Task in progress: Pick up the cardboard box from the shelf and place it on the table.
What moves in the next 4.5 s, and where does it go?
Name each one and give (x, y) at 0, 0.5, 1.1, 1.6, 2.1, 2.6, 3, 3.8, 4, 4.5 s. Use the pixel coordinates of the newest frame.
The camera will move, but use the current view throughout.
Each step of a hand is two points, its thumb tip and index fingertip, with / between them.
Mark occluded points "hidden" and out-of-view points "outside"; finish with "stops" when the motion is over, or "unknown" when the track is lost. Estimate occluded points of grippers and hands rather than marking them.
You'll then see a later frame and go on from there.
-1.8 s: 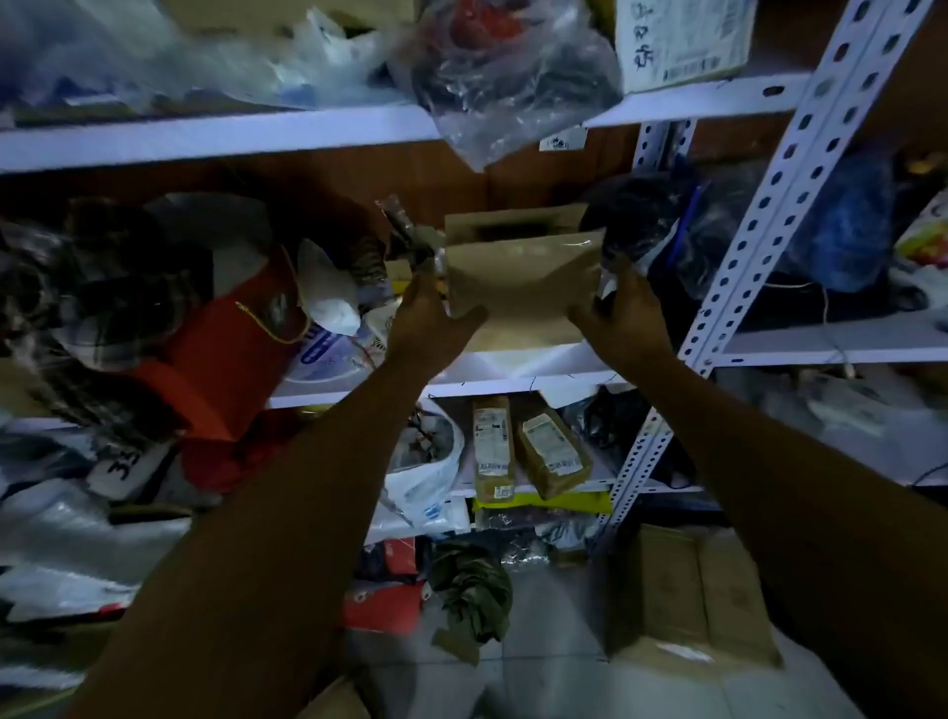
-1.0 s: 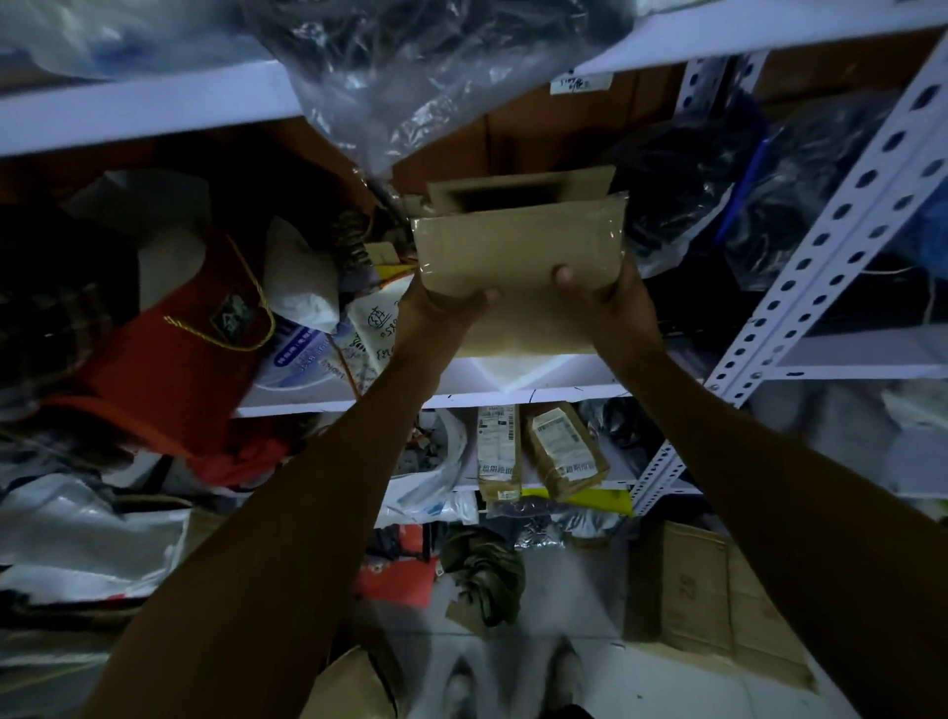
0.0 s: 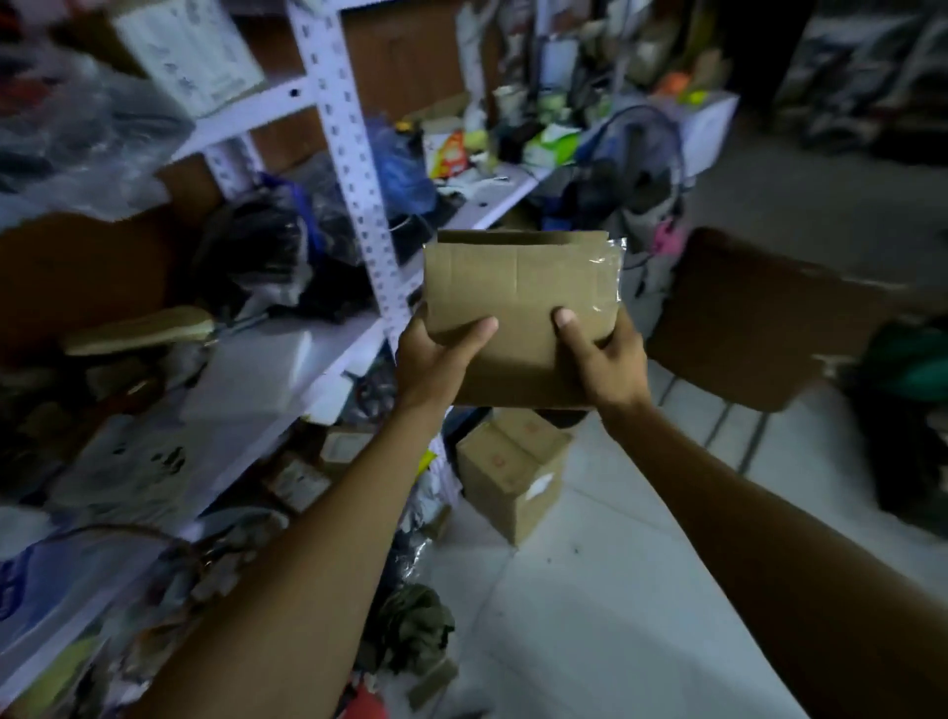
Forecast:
small brown cardboard box: (520, 320) outside outside outside outside outside outside outside outside outside
left hand: (493, 322)/(456, 301) outside outside outside outside outside outside outside outside outside
right hand: (558, 310)/(585, 290) outside outside outside outside outside outside outside outside outside

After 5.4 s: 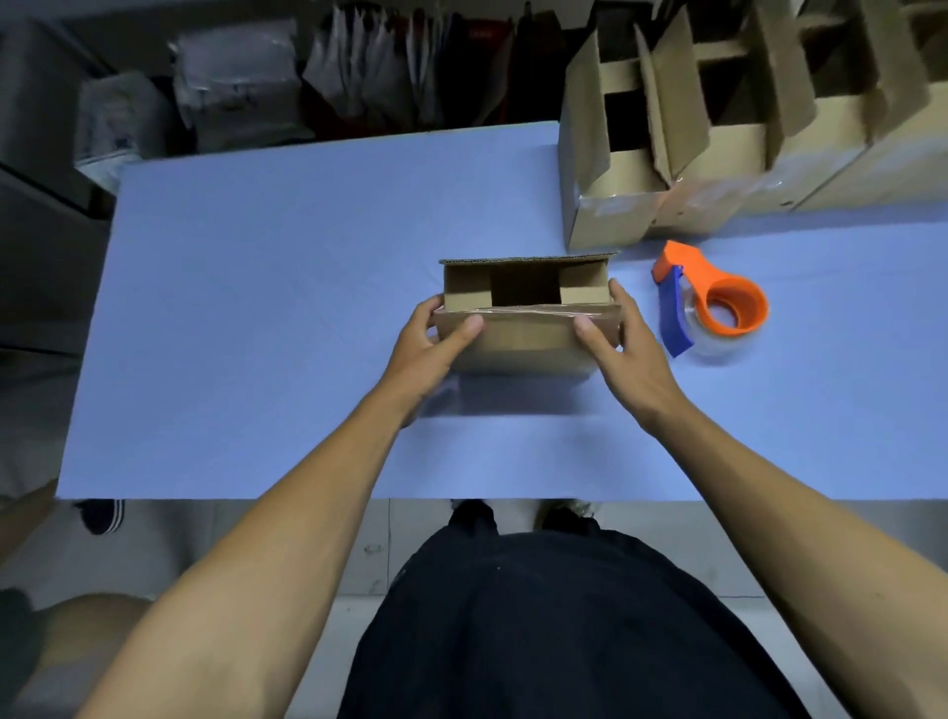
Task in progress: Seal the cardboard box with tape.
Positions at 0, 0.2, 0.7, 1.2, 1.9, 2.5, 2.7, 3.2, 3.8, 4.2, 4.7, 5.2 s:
small brown cardboard box: (527, 316) (529, 320) (527, 315) (535, 315) (546, 314) (536, 330) (533, 341) (522, 352) (522, 352) (522, 352) (522, 352) (529, 340)
orange and blue tape dispenser: (708, 301) (708, 301) (708, 301) (710, 292) (696, 311) (574, 247) (539, 276) (541, 274) (543, 278) (520, 283) (553, 282) (542, 285)
left hand: (477, 317)/(455, 297) (480, 315)/(451, 299) (494, 323)/(497, 302) (512, 351)/(498, 288) (512, 348)/(502, 287) (509, 346)/(506, 286) (502, 359)/(501, 288) (420, 288)/(432, 281) (479, 265)/(486, 278) (461, 292)/(465, 298) (433, 306)/(439, 309) (446, 299)/(454, 304)
right hand: (578, 318)/(607, 281) (583, 316)/(607, 289) (566, 322)/(552, 294) (653, 310)/(671, 277) (700, 350)/(669, 291) (567, 287)/(589, 235) (535, 309)/(564, 279) (532, 309)/(546, 262) (535, 321)/(556, 267) (517, 320)/(539, 277) (548, 322)/(561, 267) (534, 314)/(549, 263)

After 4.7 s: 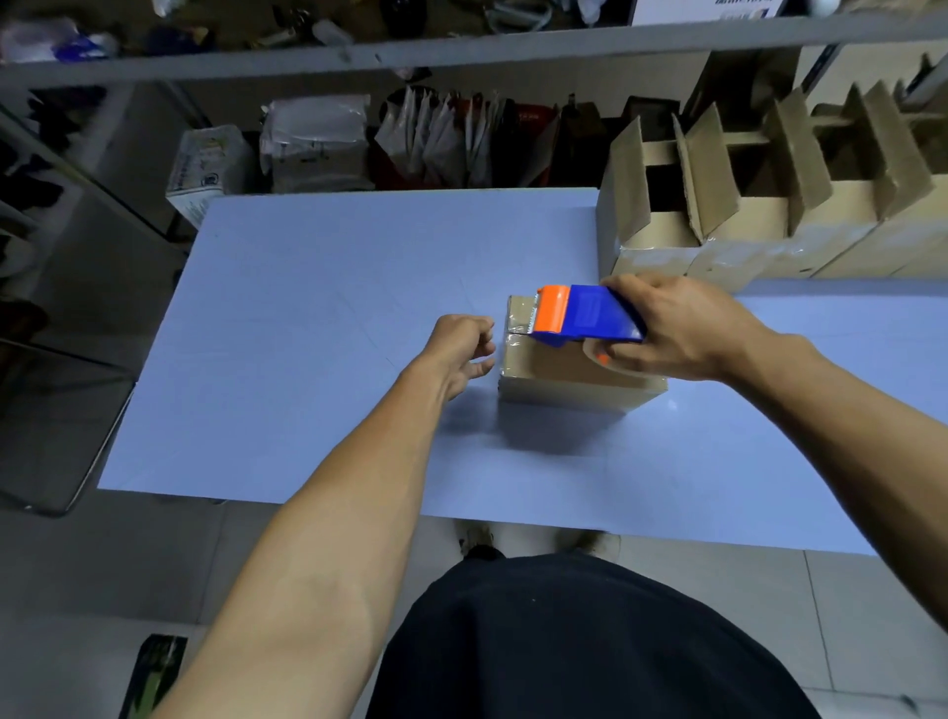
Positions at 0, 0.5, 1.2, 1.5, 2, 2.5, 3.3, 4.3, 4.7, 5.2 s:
small brown cardboard box: (575, 368) (574, 363) (581, 359) (584, 360) (599, 356) (577, 349) (584, 342) (594, 333) (600, 330) (614, 328)
orange and blue tape dispenser: (592, 319) (584, 317) (597, 315) (633, 327) (668, 334) (638, 325) (699, 341) (688, 344) (733, 352) (716, 354)
left hand: (484, 330)/(491, 331) (495, 326)/(500, 332) (519, 339)/(498, 306) (519, 343)/(501, 319) (518, 347)/(547, 329) (492, 309)/(495, 341) (497, 307)/(500, 335) (637, 393)/(633, 317) (638, 394)/(633, 309) (659, 356)/(636, 303)
right hand: (597, 343)/(609, 299) (583, 337)/(597, 295) (591, 334)/(603, 285) (630, 346)/(636, 296) (654, 347)/(664, 282) (625, 339)/(616, 285) (684, 365)/(676, 299) (679, 378)/(682, 328) (712, 385)/(716, 336) (707, 372)/(698, 310)

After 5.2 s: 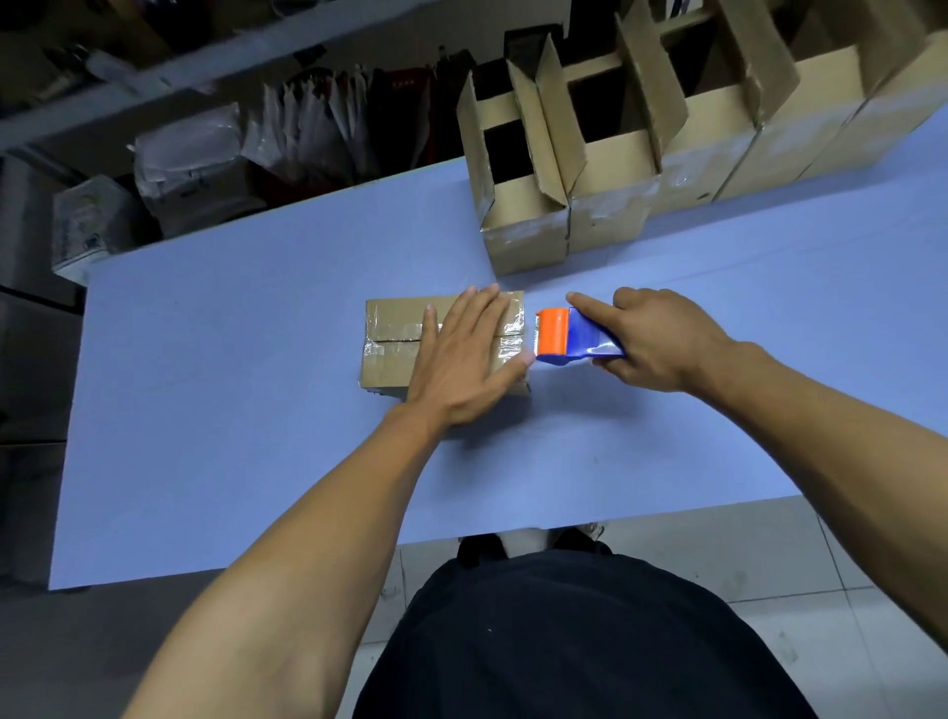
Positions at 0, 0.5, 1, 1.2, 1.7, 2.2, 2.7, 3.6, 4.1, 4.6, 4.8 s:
small brown cardboard box: (446, 347) (445, 345) (444, 346) (445, 345) (441, 350) (476, 397) (495, 409) stops
orange and blue tape dispenser: (584, 336) (610, 340) (574, 337) (575, 339) (595, 300) (593, 304) (539, 285) (528, 289) (534, 298) (521, 305) (529, 305)
left hand: (528, 350)/(503, 292) (521, 326)/(505, 288) (519, 324)/(506, 287) (524, 329)/(508, 290) (526, 325)/(506, 292) (490, 320)/(455, 332) (434, 260)/(461, 294) (467, 259)/(475, 274) (464, 285)/(475, 287) (459, 285)/(465, 299) (453, 289)/(465, 298)
right hand: (593, 348)/(571, 283) (604, 366)/(594, 293) (550, 346)/(565, 310) (551, 352)/(561, 319) (567, 301)/(602, 273) (562, 283)/(586, 279) (505, 287)/(513, 238) (506, 306)/(509, 233) (502, 318)/(511, 237) (517, 340)/(501, 258) (524, 337)/(512, 259)

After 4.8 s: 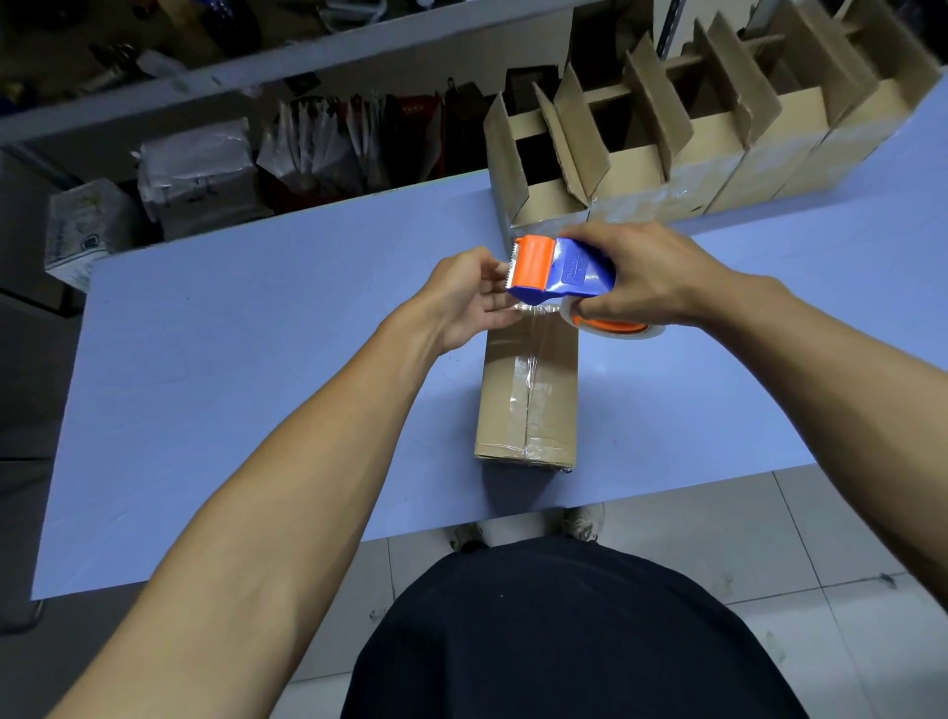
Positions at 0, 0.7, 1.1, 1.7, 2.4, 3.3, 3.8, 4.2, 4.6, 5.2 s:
orange and blue tape dispenser: (575, 279) (621, 300) (619, 304) (621, 302) (611, 307) (655, 323) (641, 315) (641, 329) (620, 332) (600, 345)
left hand: (501, 267)/(514, 274) (465, 303)/(476, 305) (472, 300)/(485, 302) (478, 296)/(490, 292) (494, 294)/(485, 309) (498, 293)/(493, 319) (501, 297)/(497, 321) (494, 308)/(500, 332) (501, 309)/(512, 341) (479, 303)/(484, 306)
right hand: (571, 306)/(559, 239) (616, 321)/(605, 264) (613, 325)/(604, 268) (614, 319)/(610, 260) (604, 329)/(603, 269) (638, 334)/(640, 271) (614, 332)/(638, 297) (624, 350)/(649, 312) (606, 357)/(596, 324) (562, 300)/(552, 298)

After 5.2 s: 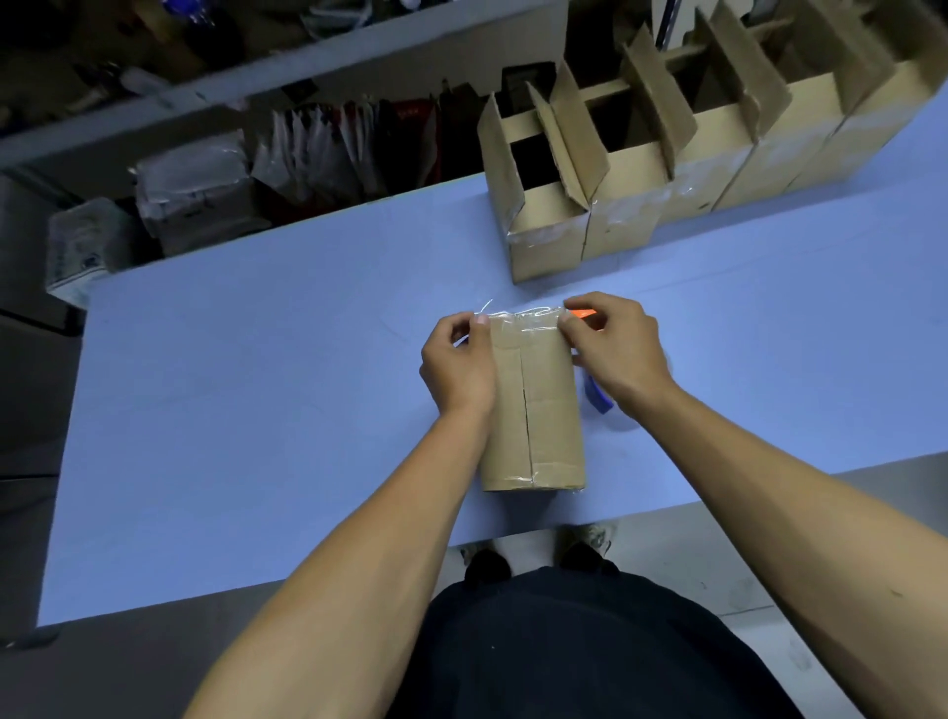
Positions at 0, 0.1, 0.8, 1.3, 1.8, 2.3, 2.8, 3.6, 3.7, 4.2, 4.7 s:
small brown cardboard box: (532, 400) (515, 385) (462, 287) (461, 311) (464, 314) (477, 314) (468, 377) (467, 373) (472, 383) (482, 413) (486, 415)
left hand: (477, 317)/(482, 320) (462, 300)/(464, 300) (418, 273)/(420, 280) (440, 328)/(415, 307) (435, 328)/(428, 308) (417, 266)/(453, 285) (447, 351)/(437, 356) (413, 365)/(386, 351) (435, 366)/(402, 338) (487, 358)/(456, 344) (476, 350)/(453, 346)
right hand: (564, 312)/(553, 310) (547, 293)/(540, 292) (506, 255)/(514, 270) (507, 308)/(510, 278) (510, 312)/(497, 285) (505, 308)/(501, 286) (495, 383)/(491, 342) (521, 334)/(532, 336) (518, 334)/(517, 331) (508, 347)/(511, 322) (579, 392)/(614, 349)

